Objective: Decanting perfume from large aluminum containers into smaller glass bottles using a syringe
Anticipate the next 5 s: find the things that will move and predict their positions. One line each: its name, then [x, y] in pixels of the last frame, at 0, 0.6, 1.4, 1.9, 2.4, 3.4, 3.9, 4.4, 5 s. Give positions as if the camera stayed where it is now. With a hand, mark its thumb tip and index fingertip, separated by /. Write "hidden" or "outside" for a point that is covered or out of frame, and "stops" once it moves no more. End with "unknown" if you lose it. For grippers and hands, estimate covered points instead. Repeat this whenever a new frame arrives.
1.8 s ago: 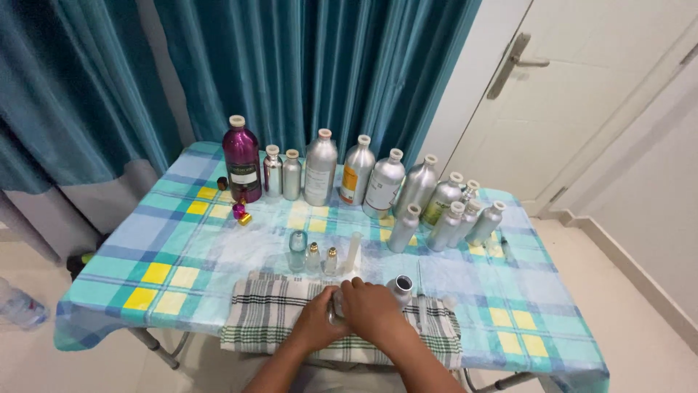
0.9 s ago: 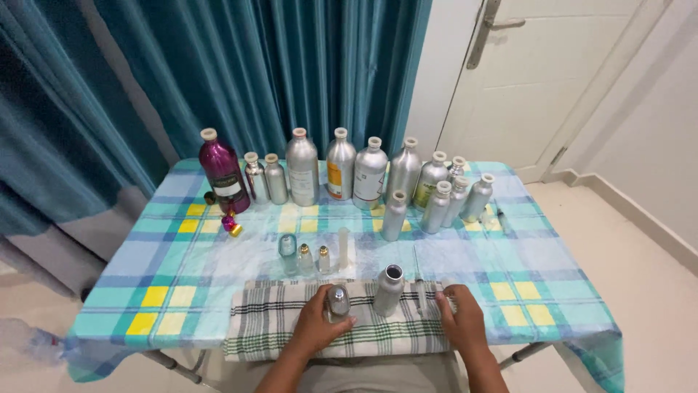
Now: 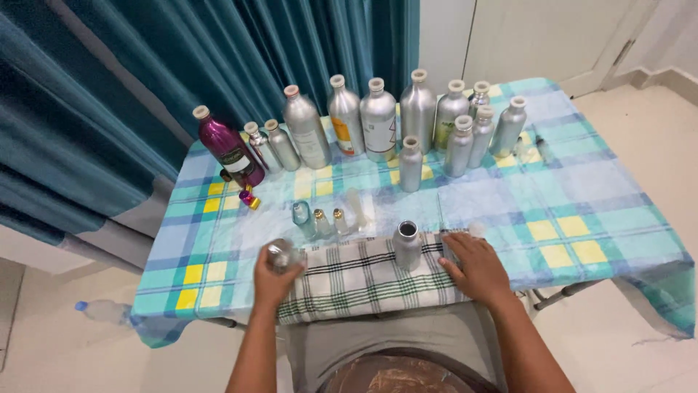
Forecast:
glass perfume bottle with silver cap: [280, 258] [281, 231] stops
small clear glass bottle: [324, 226] [324, 226] [324, 226] [325, 228] [326, 229] [347, 265] [346, 267] stops
gold spray cap: [320, 215] [320, 215] [320, 215] hidden hidden [346, 257] [350, 256] hidden hidden
left hand: [307, 265]/[283, 243] [297, 242]/[280, 222] [321, 226]/[315, 197] [321, 237]/[324, 217] [322, 241]/[329, 221] [350, 277]/[344, 250] stops
right hand: [442, 260]/[444, 239] [442, 261]/[443, 240] [440, 262]/[442, 240] [441, 260]/[443, 240] [442, 262]/[444, 240] [455, 258]/[465, 230] [354, 266]/[360, 254] [359, 269]/[338, 258] [344, 264]/[339, 253]

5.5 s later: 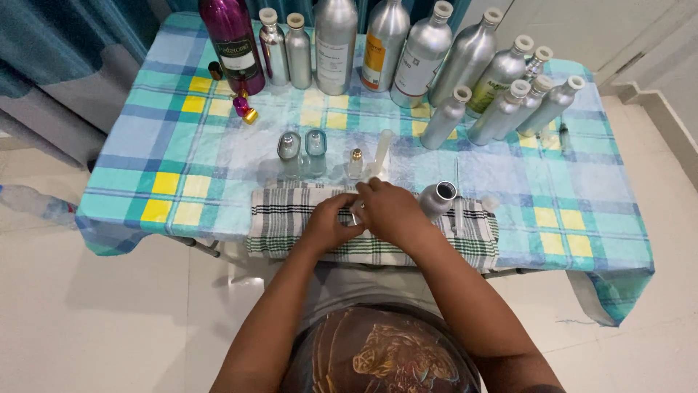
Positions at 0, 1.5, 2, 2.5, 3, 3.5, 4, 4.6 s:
gold spray cap: [361, 205] hidden [478, 229] stops
clear plastic syringe: [458, 212] [458, 212] [496, 214] [443, 239] [405, 222] [384, 205] [376, 200] [382, 203]
left hand: [366, 224]/[362, 199] [363, 228]/[363, 199] [363, 226]/[362, 199] [363, 227]/[361, 200] [361, 228]/[359, 199] [387, 218]/[384, 191] [383, 204]/[382, 195] [387, 212]/[383, 196]
right hand: [361, 208]/[360, 200] [472, 230]/[474, 219] [506, 224]/[506, 216] [468, 250]/[465, 244] [415, 229]/[415, 219] [382, 209]/[380, 199] [370, 204]/[380, 210] [378, 203]/[396, 214]

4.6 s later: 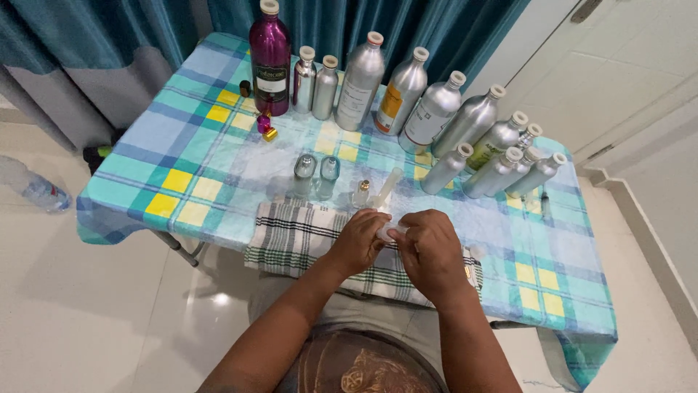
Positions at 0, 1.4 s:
right hand: [391, 231]/[407, 242] [390, 242]/[423, 223]

